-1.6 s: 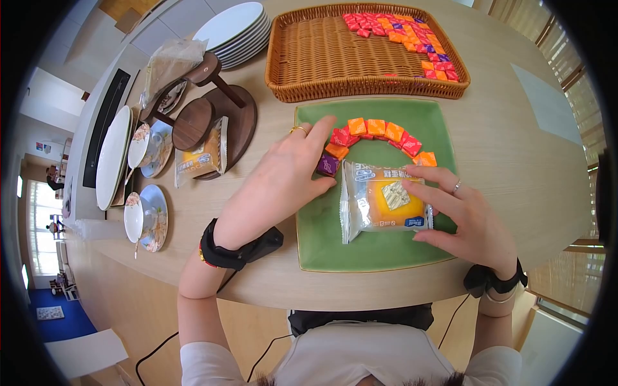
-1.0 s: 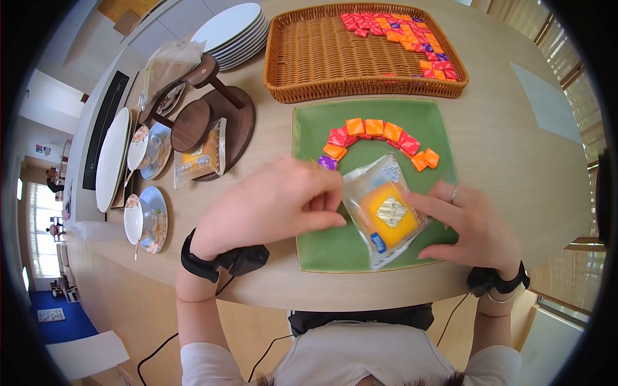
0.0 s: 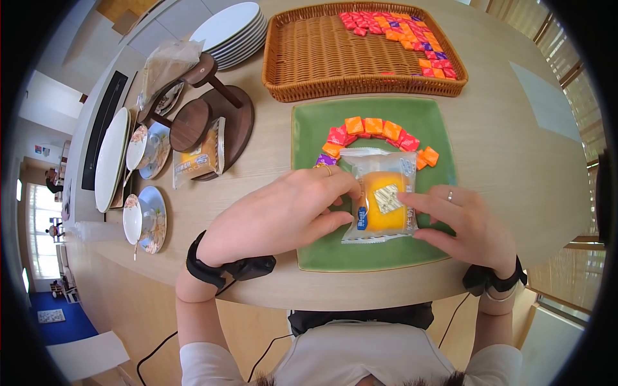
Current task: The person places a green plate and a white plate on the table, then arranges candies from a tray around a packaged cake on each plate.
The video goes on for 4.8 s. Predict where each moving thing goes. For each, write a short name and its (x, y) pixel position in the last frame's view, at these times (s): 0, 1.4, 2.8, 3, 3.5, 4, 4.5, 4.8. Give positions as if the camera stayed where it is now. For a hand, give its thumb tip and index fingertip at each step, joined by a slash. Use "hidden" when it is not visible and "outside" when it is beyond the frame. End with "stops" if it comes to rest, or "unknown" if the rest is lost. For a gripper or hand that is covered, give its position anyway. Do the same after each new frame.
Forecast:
left hand: (345, 220)/(353, 197) (336, 207)/(340, 196) (320, 173)/(323, 165) (312, 146)/(324, 123) (317, 151)/(334, 127) (318, 149)/(345, 130) (320, 151)/(347, 134) (315, 144)/(331, 124)
right hand: (421, 237)/(401, 196) (425, 169)/(433, 146) (428, 174)/(432, 166) (444, 154)/(438, 144) (435, 140)/(423, 129) (433, 144)/(421, 128) (429, 144)/(418, 128) (390, 135)/(383, 110)

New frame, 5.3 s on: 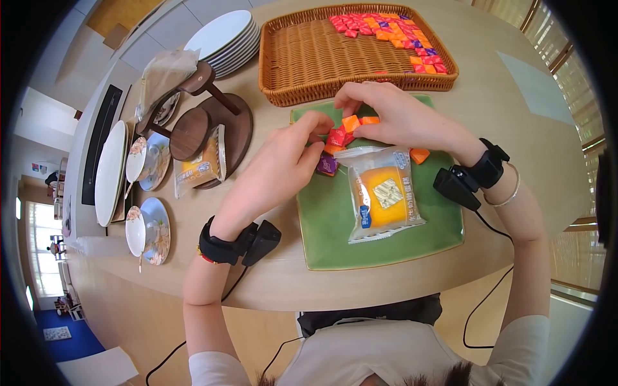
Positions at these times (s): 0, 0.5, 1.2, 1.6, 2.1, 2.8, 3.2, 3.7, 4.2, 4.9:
right hand: (356, 130)/(343, 108) (372, 119)/(358, 92) (374, 128)/(360, 99) (371, 133)/(352, 104) (373, 133)/(352, 103) (395, 132)/(385, 101) (395, 128)/(387, 102) (392, 132)/(386, 105) (393, 136)/(379, 104) (360, 128)/(337, 105)

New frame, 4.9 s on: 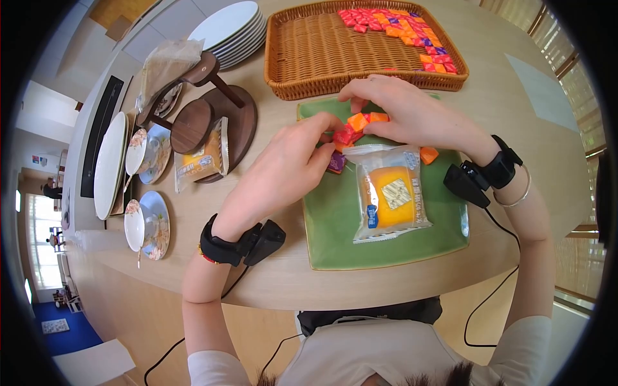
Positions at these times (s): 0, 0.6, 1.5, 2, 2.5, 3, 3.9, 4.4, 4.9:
right hand: (369, 125)/(346, 101) (365, 125)/(349, 100) (385, 123)/(367, 97) (382, 123)/(366, 96) (383, 123)/(366, 95) (404, 136)/(392, 97) (408, 116)/(397, 81) (399, 130)/(389, 100) (392, 128)/(379, 97)

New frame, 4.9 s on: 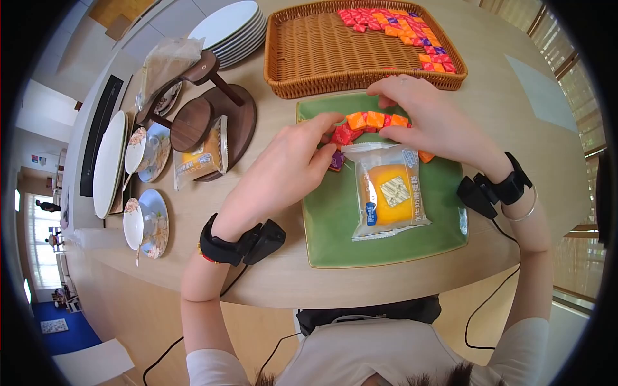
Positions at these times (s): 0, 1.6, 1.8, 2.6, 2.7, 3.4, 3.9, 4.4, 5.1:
right hand: (389, 126)/(376, 95) (380, 121)/(371, 91) (380, 122)/(369, 91) (387, 124)/(369, 90) (384, 123)/(367, 92) (382, 120)/(367, 92) (385, 120)/(366, 93) (387, 121)/(366, 92) (402, 106)/(386, 69)

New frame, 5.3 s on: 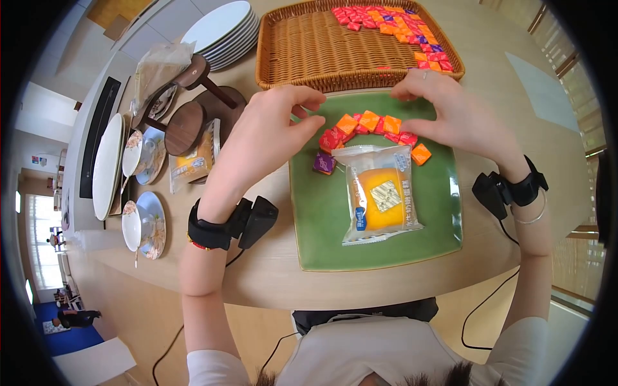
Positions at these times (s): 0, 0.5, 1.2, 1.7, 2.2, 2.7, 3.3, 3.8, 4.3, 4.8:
left hand: (316, 118)/(317, 97) (322, 130)/(321, 109) (325, 133)/(322, 113) (327, 134)/(324, 115) (324, 142)/(323, 124) (321, 145)/(325, 128) (321, 143)/(316, 130) (323, 145)/(318, 128) (315, 167)/(318, 110) (315, 164)/(315, 111)
right hand: (409, 123)/(400, 95) (394, 137)/(387, 115) (386, 135)/(398, 115) (387, 136)/(398, 116) (399, 136)/(407, 113) (402, 134)/(409, 113) (398, 133)/(408, 114) (400, 135)/(410, 115) (428, 172)/(441, 144) (417, 162)/(430, 148)

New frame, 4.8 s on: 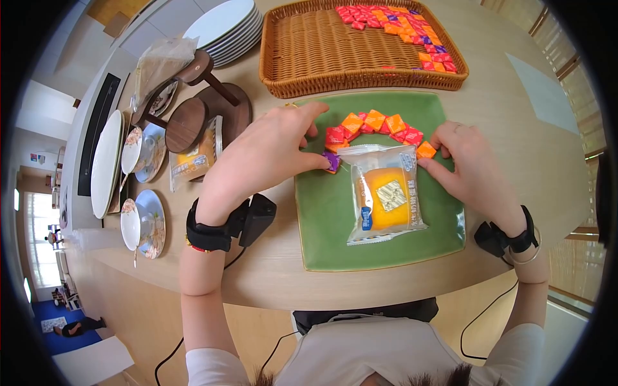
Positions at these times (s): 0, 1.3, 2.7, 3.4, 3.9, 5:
green square plate: (380, 179) (380, 179) (457, 179) (484, 181) (509, 173) (508, 143)
packaged yellow cake: (383, 195) (383, 195) (454, 182) (479, 183) (503, 173) (520, 155)
orange wrapped candy: (352, 123) (352, 123) (439, 122) (473, 126) (500, 124) hidden
orange wrapped candy: (375, 120) (375, 120) (455, 124) (487, 127) (509, 125) hidden
orange wrapped candy: (395, 124) (395, 124) (474, 131) (502, 135) (521, 132) hidden
orange wrapped candy: (426, 151) (426, 156) (493, 160) (518, 163) (534, 158) hidden
purple wrapped candy: (332, 162) (329, 163) (426, 160) (468, 163) (499, 156) (512, 151)
red wrapped candy: (334, 135) (334, 135) (427, 132) (462, 135) (492, 131) hidden
left hand: (322, 164)/(323, 109) (287, 196)/(282, 180) (408, 187)/(397, 170) (450, 186)/(440, 170) (485, 174)/(473, 159) (479, 156)/(466, 152)
right hand: (425, 164)/(439, 150) (469, 185)/(474, 170) (510, 190)/(504, 170) (530, 190)/(525, 172) (545, 182)/(540, 165) (549, 167)/(545, 154)

